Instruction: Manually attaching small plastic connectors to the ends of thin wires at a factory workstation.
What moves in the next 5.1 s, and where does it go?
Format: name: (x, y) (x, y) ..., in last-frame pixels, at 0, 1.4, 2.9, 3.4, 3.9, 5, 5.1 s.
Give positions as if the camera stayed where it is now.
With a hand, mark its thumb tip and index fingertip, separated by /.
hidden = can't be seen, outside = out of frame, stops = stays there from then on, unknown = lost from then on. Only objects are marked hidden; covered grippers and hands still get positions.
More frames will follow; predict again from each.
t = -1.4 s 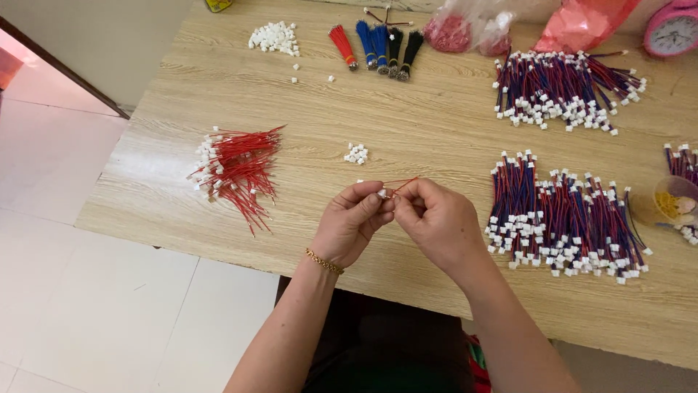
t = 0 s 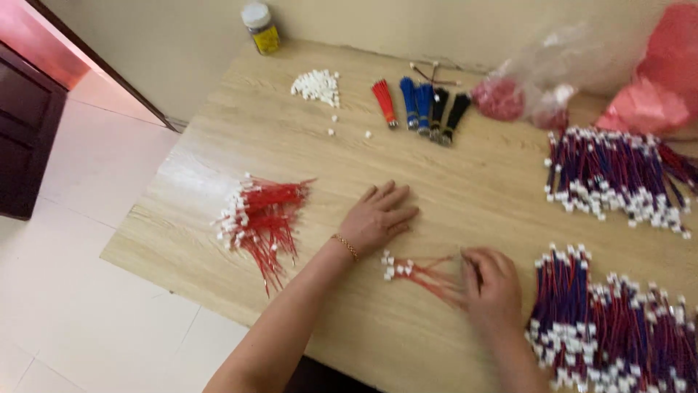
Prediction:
bundle of blue wires: (409, 103) (412, 94) (436, 307) (399, 310) (414, 314) (392, 293) (387, 288)
yellow rubber band: (412, 116) hidden hidden (408, 302) (423, 308) (399, 287) (393, 282)
left hand: (410, 226)/(417, 210) (425, 120)/(418, 109) (419, 301)/(433, 271) (404, 328)/(408, 284) (413, 331)/(426, 301) (386, 305)/(396, 275) (384, 299)/(392, 268)
right hand: (467, 265)/(465, 253) (472, 260)/(468, 250) (433, 307)/(422, 283) (422, 319)/(426, 319) (446, 336)/(457, 348) (412, 315)/(408, 314) (410, 327)/(411, 328)

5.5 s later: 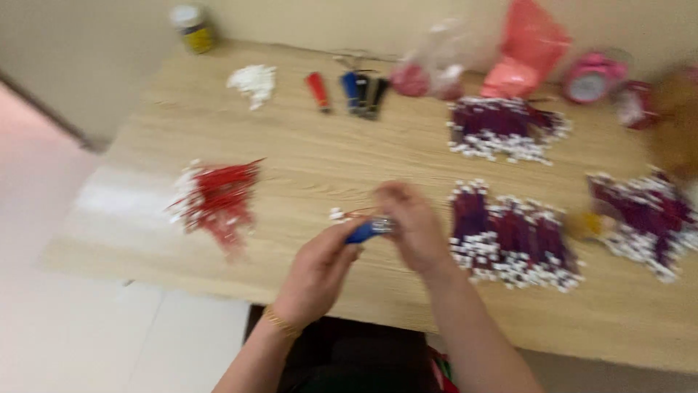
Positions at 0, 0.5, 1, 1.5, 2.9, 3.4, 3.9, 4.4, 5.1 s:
bundle of blue wires: (361, 233) (349, 221) (383, 278) (341, 248) (369, 255) (372, 254) (366, 262) stops
small bunch of red wires with white connectors: (357, 215) (357, 215) (357, 215) (357, 215) (360, 219) (360, 204) (351, 190) stops
yellow rubber band: (374, 227) (358, 211) (399, 194) (604, 209) hidden hidden hidden hidden hidden
small handful of blue wires: hidden hidden hidden hidden hidden hidden hidden (365, 235) (391, 210)
left hand: (359, 246)/(369, 218) (349, 228)/(358, 214) (375, 285)/(392, 271) (335, 260)/(345, 241) (335, 232)/(341, 207) (354, 208)/(353, 202) (315, 218)/(311, 200) (326, 225)/(326, 210) (327, 211)/(330, 200)
right hand: (381, 198)/(382, 187) (367, 213)/(367, 212) (395, 191)/(396, 190) (613, 207)/(614, 207) (382, 264)/(391, 262) (386, 266)/(384, 246) (362, 263)/(364, 248) (369, 238)/(368, 238) (387, 216)/(385, 213)

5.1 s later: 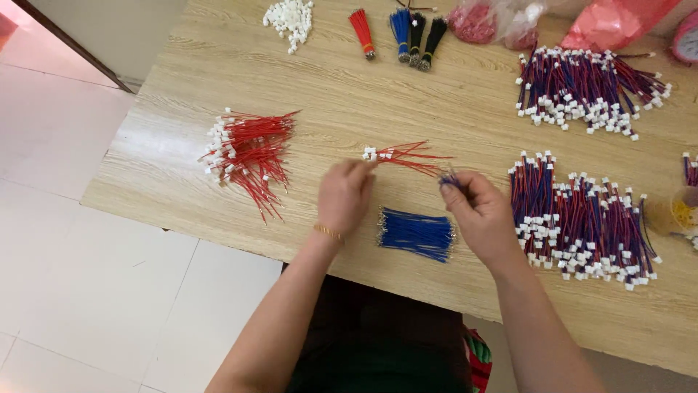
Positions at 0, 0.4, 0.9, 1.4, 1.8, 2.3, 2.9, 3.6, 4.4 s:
small handful of blue wires: (452, 182) (446, 177) (437, 176) (425, 188) (427, 186) (425, 188) (418, 177) (425, 172) (431, 187)
red wire with white connector: hidden (397, 170) (399, 169) (401, 189) (404, 191) (404, 194) (399, 185) stops
red wire with white connector: hidden hidden hidden hidden hidden hidden hidden (393, 164) (409, 180)
left hand: (372, 176)/(377, 164) (375, 157)/(374, 152) (375, 165)/(378, 156) (382, 184)/(391, 177) (387, 186)/(395, 180) (386, 188)/(395, 182) (381, 181)/(384, 176) (377, 161)/(375, 156) (396, 177)/(397, 174)
right hand: (446, 188)/(443, 185) (427, 185)/(430, 179) (415, 175)/(415, 173) (409, 190)/(412, 187) (413, 192)/(418, 191) (410, 195)/(416, 195) (408, 178)/(409, 180) (423, 174)/(420, 174) (421, 185)/(418, 181)

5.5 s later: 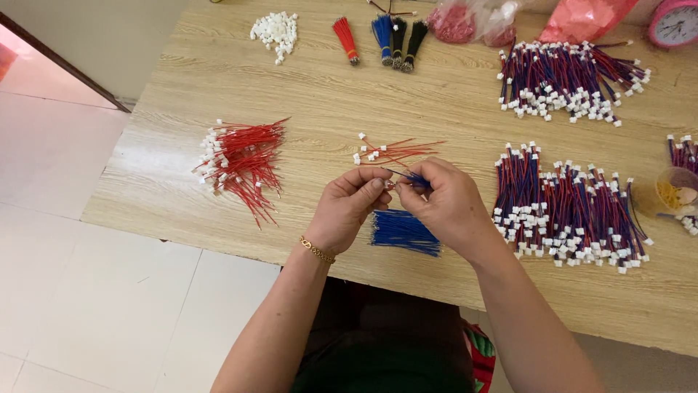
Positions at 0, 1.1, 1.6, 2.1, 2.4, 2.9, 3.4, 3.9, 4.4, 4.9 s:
small handful of blue wires: (418, 181) (419, 163) (414, 160) (406, 170) (406, 179) (422, 176) (418, 179) (413, 178) (408, 180) (425, 162)
red wire with white connector: (374, 146) (374, 146) (366, 139) (394, 165) (397, 176) (399, 177) (397, 180) (397, 176) (396, 178) (392, 186)
left hand: (381, 181)/(388, 175) (355, 157)/(356, 147) (362, 140)/(362, 133) (378, 172)/(384, 163) (390, 177)/(393, 174) (382, 179)/(387, 172) (380, 178)/(388, 171) (382, 175)/(387, 169) (383, 182)/(388, 177) (360, 169)/(359, 160)
right hand: (397, 187)/(404, 182) (416, 161)/(411, 161) (411, 165)/(406, 166) (403, 171)/(397, 176) (405, 181)/(401, 183) (409, 179)/(411, 177) (403, 182)/(407, 180) (401, 180)/(406, 181) (394, 184)/(400, 182) (421, 166)/(421, 166)

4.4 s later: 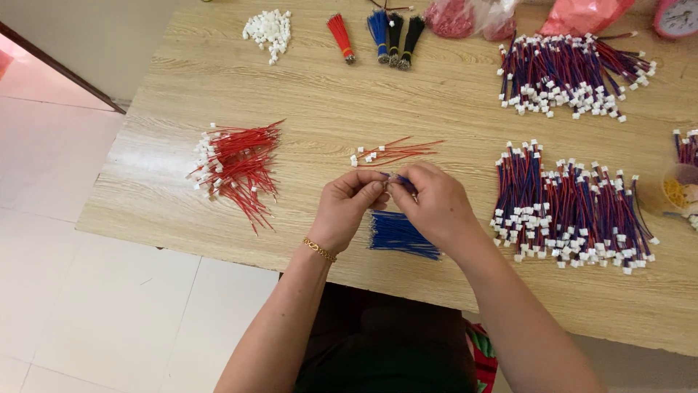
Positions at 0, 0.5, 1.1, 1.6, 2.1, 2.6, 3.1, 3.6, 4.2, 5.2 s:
small handful of blue wires: (405, 182) (422, 163) (405, 177) (412, 182) (424, 180) (422, 181) (411, 180) (441, 149) (430, 160) (435, 178)
red wire with white connector: hidden (379, 163) (374, 162) (398, 178) (417, 176) (400, 185) (399, 179) (400, 186) (400, 186) hidden
red wire with white connector: hidden hidden hidden hidden hidden hidden hidden (388, 142) (412, 129) (411, 174)
left hand: (380, 184)/(384, 178) (357, 169)/(356, 160) (361, 173)/(364, 164) (383, 181)/(387, 177) (382, 182)/(388, 173) (382, 185)/(388, 176) (388, 185)/(391, 177) (375, 149)/(374, 141) (385, 142)/(386, 134) (394, 178)/(401, 170)
right hand: (391, 186)/(397, 184) (418, 168)/(418, 167) (401, 175)/(397, 175) (403, 183)/(398, 183) (405, 184)/(408, 181) (404, 184)/(409, 184) (400, 182)/(404, 183) (440, 152)/(441, 155) (429, 163)/(428, 161) (414, 181)/(414, 181)

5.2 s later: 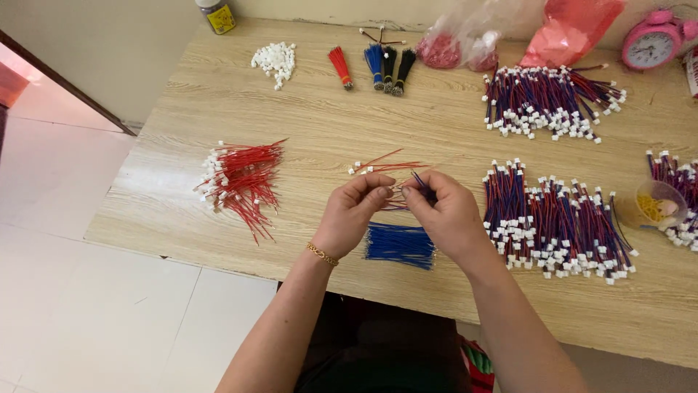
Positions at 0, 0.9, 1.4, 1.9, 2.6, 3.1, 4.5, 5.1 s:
small handful of blue wires: (424, 188) (416, 191) (405, 191) (416, 172) (403, 186) (421, 190) (402, 196) hidden
red wire with white connector: (402, 184) (395, 194) (395, 191) (391, 194) hidden hidden hidden hidden
red wire with white connector: hidden hidden hidden (384, 166) (396, 180) (400, 190) (392, 196) (395, 195)
left hand: (387, 188)/(394, 181) (382, 192)/(387, 184) (385, 194)/(387, 187) (359, 165)/(355, 154) (384, 187)/(384, 180) (387, 191)/(390, 185) (382, 198)/(385, 191) (375, 168)/(374, 166)
right hand: (405, 190)/(405, 190) (400, 195)/(407, 196) (393, 192)/(397, 193) (417, 175)/(419, 177) (398, 187)/(395, 187) (402, 190)/(401, 189) (394, 196)/(394, 195) (419, 181)/(421, 182)

